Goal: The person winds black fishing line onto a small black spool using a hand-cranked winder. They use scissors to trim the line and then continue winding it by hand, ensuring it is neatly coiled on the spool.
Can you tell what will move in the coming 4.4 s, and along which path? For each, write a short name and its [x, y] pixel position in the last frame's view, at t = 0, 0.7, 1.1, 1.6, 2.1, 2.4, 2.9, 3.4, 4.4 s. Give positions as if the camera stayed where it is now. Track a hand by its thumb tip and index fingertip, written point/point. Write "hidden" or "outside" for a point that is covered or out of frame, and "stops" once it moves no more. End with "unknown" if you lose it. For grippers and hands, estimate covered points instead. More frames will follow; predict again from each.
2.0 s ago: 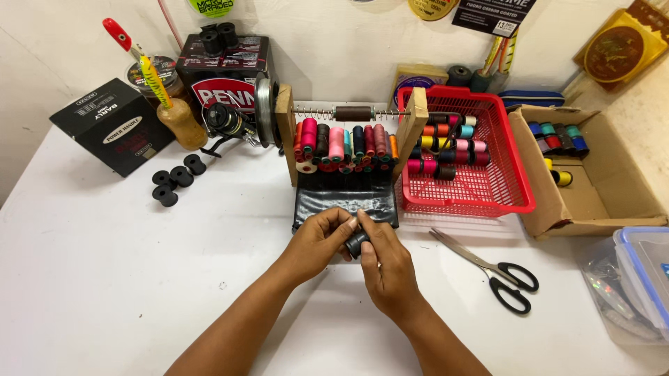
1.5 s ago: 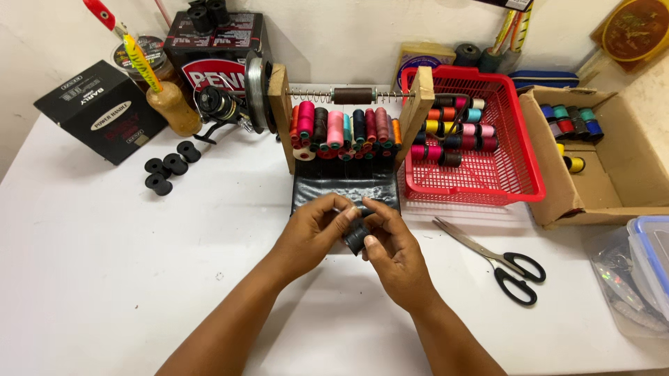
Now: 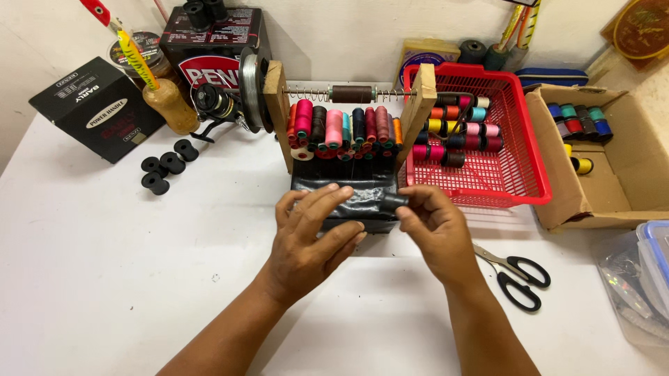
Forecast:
small black spool: [393, 204] [359, 262] [412, 244] [426, 201] [382, 216] [368, 237] [391, 244] [413, 210] [398, 236]
left hand: [365, 233]/[362, 228] [342, 218]/[337, 214] [371, 236]/[373, 216] [385, 264]/[377, 257] [361, 229]/[353, 227] [352, 200]/[345, 198] [366, 232]/[363, 230] [387, 262]/[374, 259] [365, 157]/[362, 162]
right hand: [399, 211]/[400, 190] [368, 275]/[363, 251] [426, 255]/[424, 230] [434, 210]/[437, 192] [390, 226]/[391, 208] [376, 248]/[375, 227] [401, 254]/[400, 228] [421, 221]/[425, 201] [407, 251]/[403, 224]

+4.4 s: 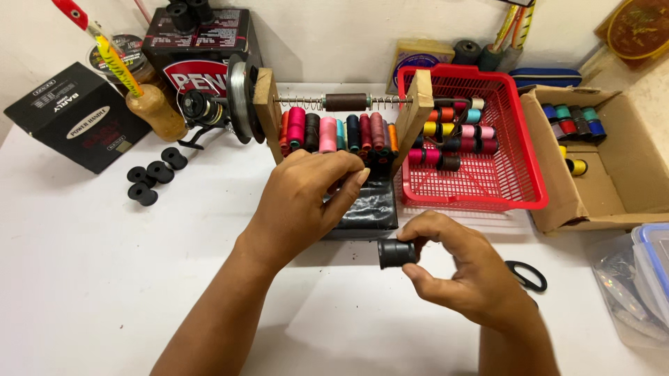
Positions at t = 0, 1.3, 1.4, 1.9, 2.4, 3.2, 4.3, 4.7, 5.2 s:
small black spool: [396, 253] [376, 215] [358, 234] [352, 281] [430, 206] [346, 274] [392, 215] [348, 271] [385, 253]
left hand: [361, 174]/[358, 178] [344, 252]/[342, 252] [331, 243]/[330, 243] [328, 233]/[324, 238] [375, 270]/[371, 258] [324, 232]/[321, 230] [351, 265]/[342, 269] [325, 237]/[319, 237] [345, 243]/[340, 247]
right hand: [406, 269]/[401, 240] [382, 228]/[383, 208] [365, 247]/[363, 226] [363, 295]/[358, 269] [441, 217]/[445, 198] [357, 289]/[355, 269] [396, 226]/[401, 209] [357, 286]/[356, 265] [395, 268]/[397, 240]

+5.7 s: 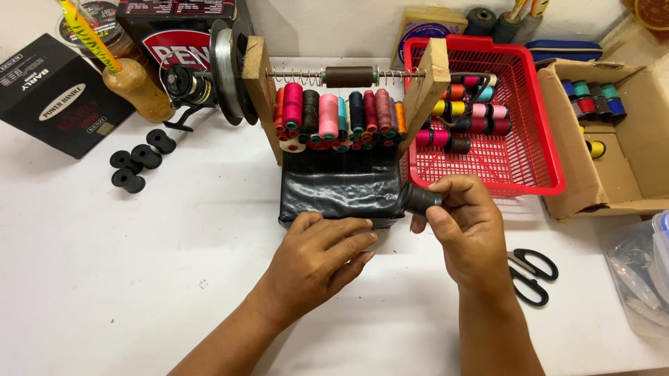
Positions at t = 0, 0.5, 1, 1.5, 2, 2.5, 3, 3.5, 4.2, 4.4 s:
small black spool: [420, 200] [370, 222] [353, 247] [384, 258] [422, 194] [362, 226] [354, 262] [428, 216] [384, 209] [354, 239]
left hand: [369, 251]/[374, 236] [342, 235]/[339, 230] [331, 224]/[328, 219] [341, 229]/[349, 206] [370, 254]/[361, 254] [338, 237]/[334, 237] [332, 222]/[330, 223] [364, 247]/[367, 224] [346, 250]/[343, 250] [322, 229]/[319, 227]
right hand: [430, 209]/[434, 193] [376, 237]/[379, 213] [361, 260]/[360, 243] [400, 269]/[399, 243] [432, 202]/[437, 187] [369, 236]/[374, 220] [362, 273]/[363, 253] [442, 225]/[450, 207] [388, 217]/[394, 202] [361, 248]/[362, 230]

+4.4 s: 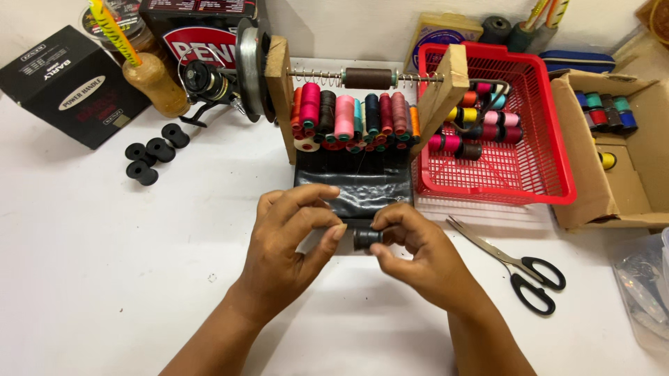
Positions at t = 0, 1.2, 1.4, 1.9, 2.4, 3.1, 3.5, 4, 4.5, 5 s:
small black spool: [367, 239] [441, 194] [418, 199] [362, 247] [372, 273] [427, 205] [380, 226] [359, 257] [409, 254] [445, 196]
left hand: [339, 227]/[336, 225] [394, 272]/[381, 269] [379, 263]/[370, 266] [334, 223]/[329, 223] [348, 225]/[347, 223] [389, 264]/[381, 261] [354, 242]/[350, 240] [341, 221]/[337, 220] [369, 246]/[369, 233] [391, 267]/[385, 264]
right hand: [373, 248]/[375, 230] [450, 200]/[459, 185] [424, 206]/[431, 192] [368, 260]/[371, 245] [378, 289]/[382, 266] [431, 216]/[441, 198] [384, 237]/[389, 221] [365, 271]/[369, 251] [419, 271]/[432, 244] [449, 207]/[463, 189]

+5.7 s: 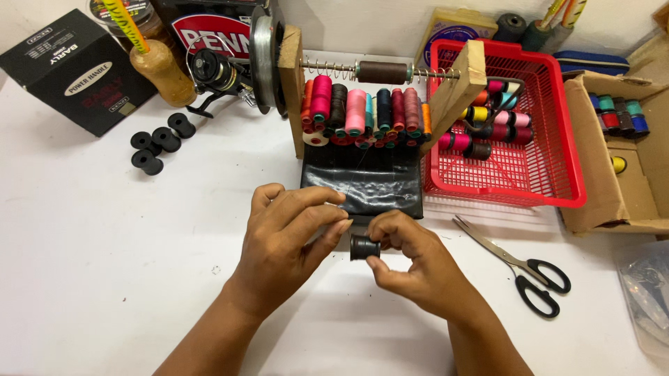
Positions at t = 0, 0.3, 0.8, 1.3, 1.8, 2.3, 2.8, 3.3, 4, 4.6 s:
small black spool: [365, 248] [368, 268] [450, 233] [425, 205] [360, 255] [390, 278] [451, 205] [379, 234] [417, 267] [442, 196]
left hand: [343, 219]/[341, 219] [350, 215]/[346, 214] [384, 251]/[393, 223] [381, 294]/[376, 290] [336, 218]/[334, 220] [353, 220]/[351, 220] [393, 262]/[391, 255] [360, 243]/[354, 238] [362, 230]/[365, 224] [380, 304]/[369, 298]
right hand: [369, 261]/[375, 244] [376, 283]/[379, 263] [461, 250]/[477, 225] [427, 218]/[437, 200] [365, 268]/[368, 252] [399, 295]/[405, 269] [459, 215]/[472, 198] [383, 247]/[388, 227] [432, 285]/[438, 255] [449, 206]/[460, 192]

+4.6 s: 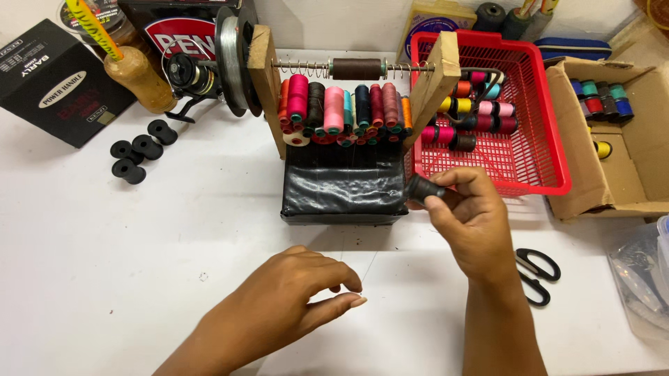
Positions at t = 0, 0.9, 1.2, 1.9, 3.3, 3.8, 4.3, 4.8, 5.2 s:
small black spool: [424, 190] [346, 279] [374, 293] [408, 205] [429, 201] [370, 221] [351, 272] [428, 216] [395, 204]
left hand: [363, 303]/[353, 298] [302, 210]/[303, 209] [326, 217]/[325, 217] [365, 267]/[358, 265] [362, 260]/[361, 252] [340, 252]/[336, 250] [324, 219]/[320, 220] [356, 266]/[364, 241] [351, 283]/[350, 282]
right hand: [431, 200]/[441, 185] [353, 294]/[355, 276] [384, 310]/[386, 281] [415, 214]/[425, 198] [442, 208]/[447, 192] [372, 231]/[380, 214] [359, 287]/[361, 265] [447, 226]/[452, 207] [400, 211]/[407, 196]

